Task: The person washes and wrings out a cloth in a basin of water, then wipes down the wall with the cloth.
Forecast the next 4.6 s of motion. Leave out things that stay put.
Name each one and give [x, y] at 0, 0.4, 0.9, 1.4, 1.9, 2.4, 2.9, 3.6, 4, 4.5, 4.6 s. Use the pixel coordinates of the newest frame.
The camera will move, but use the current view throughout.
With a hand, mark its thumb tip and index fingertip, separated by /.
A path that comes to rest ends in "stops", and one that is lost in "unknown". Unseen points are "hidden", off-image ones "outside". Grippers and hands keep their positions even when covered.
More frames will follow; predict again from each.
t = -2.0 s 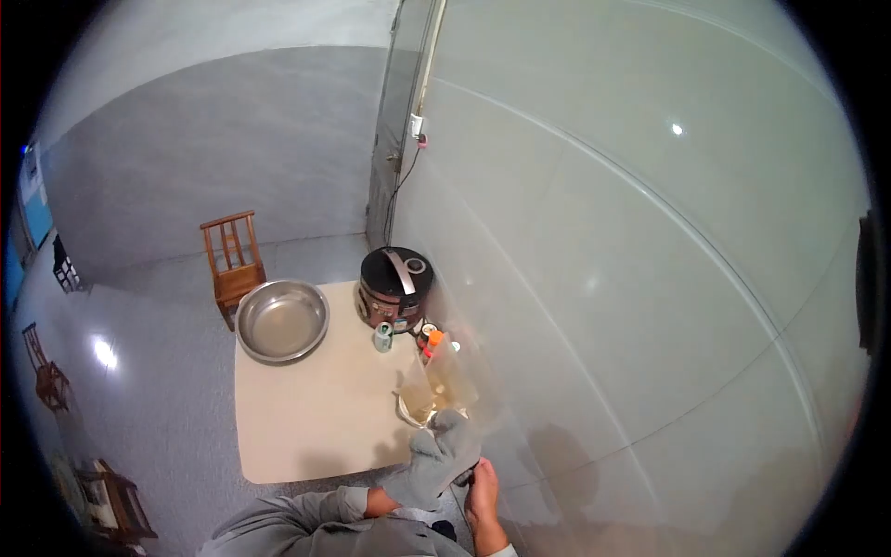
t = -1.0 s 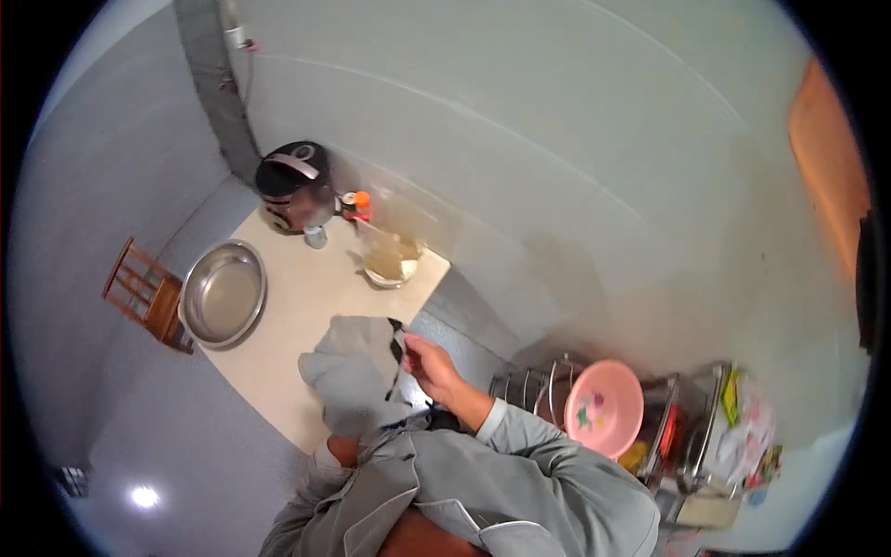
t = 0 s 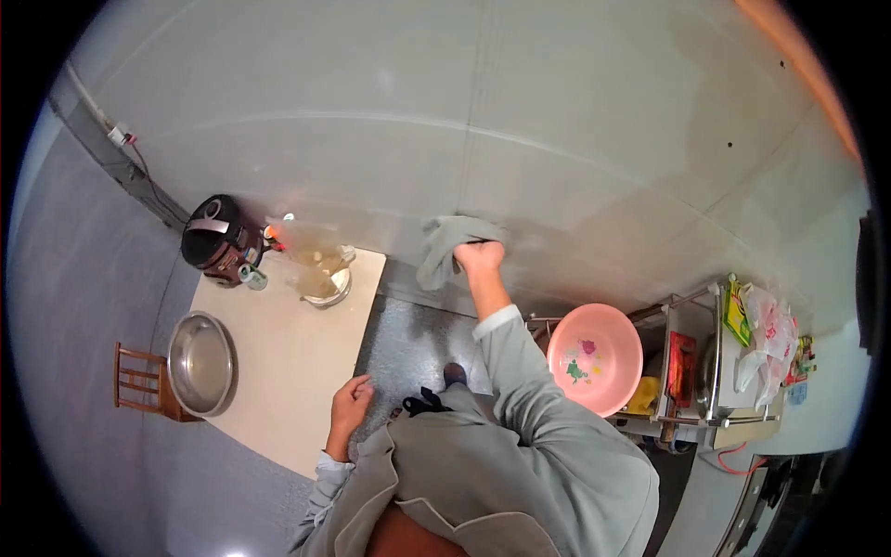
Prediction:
gray cloth with dark stripe: [451, 244] [483, 270] [526, 277] [417, 251] [425, 273] [426, 248] [544, 292] [532, 304] [546, 290] [583, 285] [582, 287]
left hand: [374, 391]/[370, 379] [397, 364]/[395, 356] [409, 365]/[405, 356] [379, 392]/[376, 385] [369, 405]/[364, 399] [378, 371]/[378, 365] [391, 368]/[391, 362] [406, 367]/[406, 364] [402, 374]/[405, 372] [396, 372]/[398, 371] [396, 374]/[398, 374]
right hand: [494, 223]/[481, 209] [528, 239]/[514, 232] [544, 255]/[534, 246] [459, 230]/[441, 217] [444, 247]/[432, 242] [462, 232]/[448, 222] [532, 285]/[541, 278] [535, 293]/[545, 291] [581, 269]/[576, 262] [610, 277]/[605, 268] [610, 278]/[605, 269]

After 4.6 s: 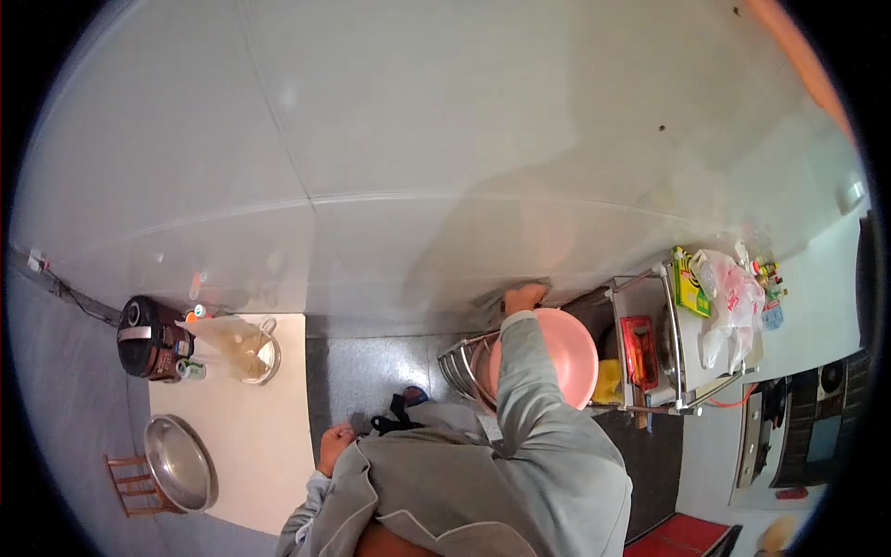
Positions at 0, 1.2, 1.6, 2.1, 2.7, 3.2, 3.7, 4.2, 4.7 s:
gray cloth with dark stripe: [512, 294] outside [259, 170] [132, 44] [197, 362] [234, 387] [27, 279] [97, 131] hidden
left hand: [349, 432]/[351, 431] [339, 440]/[340, 439] [334, 447]/[333, 442] [328, 461]/[331, 457] [220, 431]/[230, 407] [238, 408]/[240, 376] unknown
right hand: [540, 278]/[533, 268] [189, 56]/[184, 23] [231, 202]/[207, 164] [95, 100]/[101, 58] [205, 350]/[184, 308] [242, 363]/[223, 353] [392, 41]/outside [368, 41]/outside [372, 43]/outside

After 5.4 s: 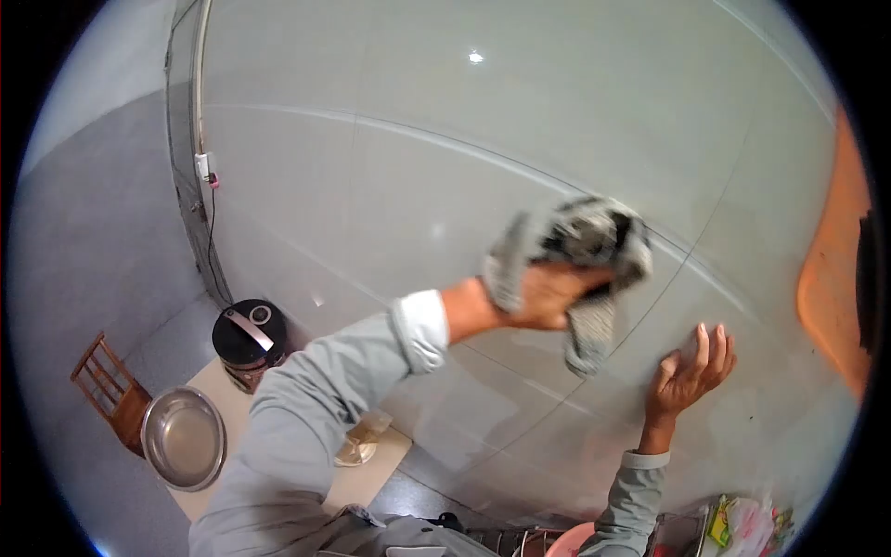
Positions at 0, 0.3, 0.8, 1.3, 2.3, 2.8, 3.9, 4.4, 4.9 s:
gray cloth with dark stripe: [581, 260] [386, 168] [575, 215] [460, 37] outside [311, 28] [434, 122] [765, 41] outside
left hand: [596, 318]/[629, 267] [427, 206]/[399, 145] [600, 294]/[632, 243] [512, 65]/[496, 15] outside outside [484, 175]/[487, 101] [779, 99]/[797, 65] outside

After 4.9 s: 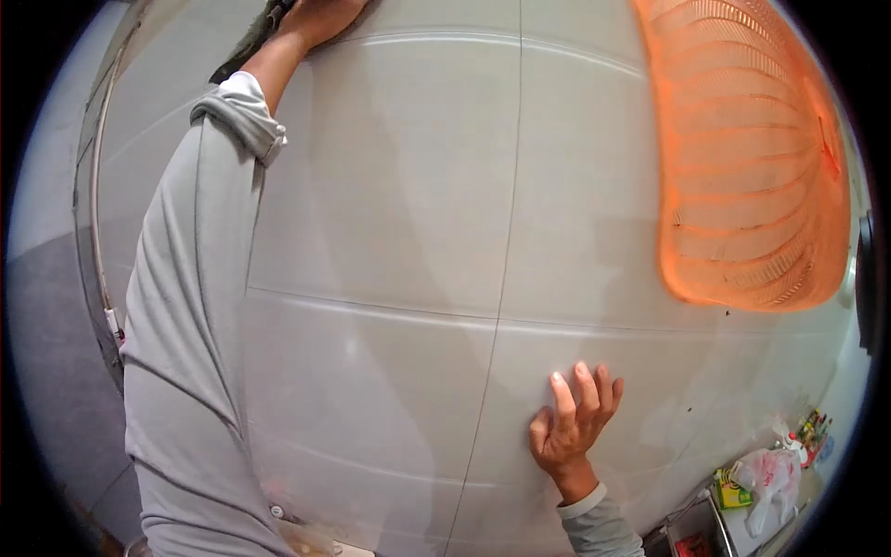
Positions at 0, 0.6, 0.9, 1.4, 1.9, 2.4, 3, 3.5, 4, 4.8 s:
gray cloth with dark stripe: [265, 28] [453, 305] [405, 427] [180, 288] [328, 450] [202, 399] [318, 458] [278, 401] [326, 436] [387, 495]
left hand: outside [487, 336]/[515, 298] [438, 435]/[439, 387] [222, 272]/[201, 248] [373, 461]/[337, 425] [215, 374]/[201, 371] [361, 462]/[318, 432] [335, 405]/[292, 373] [348, 439]/[340, 421] [404, 495]/[401, 474]

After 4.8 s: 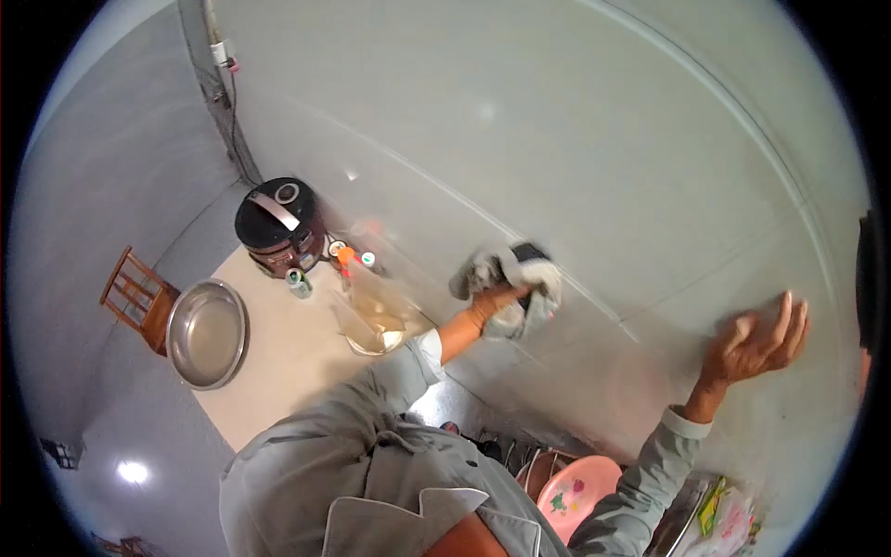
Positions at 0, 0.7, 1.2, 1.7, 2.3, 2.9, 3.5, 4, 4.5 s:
gray cloth with dark stripe: [508, 288] [431, 231] [344, 189] [480, 279] [596, 291] [588, 365] [609, 419] [704, 368] [762, 431]
left hand: [527, 296]/[534, 271] [461, 225]/[425, 205] [349, 153]/[352, 159] [528, 290]/[485, 255] [610, 324]/[638, 313] [575, 316]/[611, 335] [576, 479]/[635, 443] [580, 338]/[617, 304] [574, 255]/[573, 204]
right hand: [760, 314]/[788, 290] [761, 313]/[789, 291] [761, 314]/[789, 291] [758, 312]/[788, 289] [758, 319]/[788, 293] [616, 404]/[635, 382] [600, 447]/[617, 408] [676, 353]/[718, 353] [757, 402]/[774, 424]

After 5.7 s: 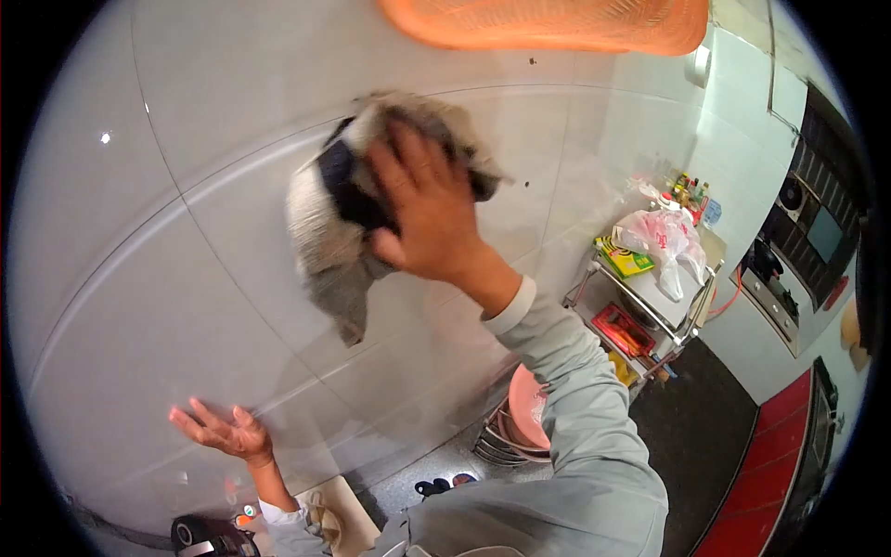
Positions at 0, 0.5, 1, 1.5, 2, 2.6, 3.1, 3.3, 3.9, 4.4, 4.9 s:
gray cloth with dark stripe: [379, 192] [475, 152] [508, 130] [342, 155] [461, 245] [433, 329] [536, 271] [508, 292] [541, 296] [486, 329] [479, 354]
right hand: [379, 225]/[380, 137] [430, 177]/[453, 130] [500, 137]/[526, 96] [308, 197]/[309, 110] [437, 258]/[473, 209] [430, 317]/[443, 294] [502, 284]/[518, 267] [478, 308]/[493, 290] [503, 305]/[518, 289] [459, 342]/[468, 321] [453, 356]/[461, 335]

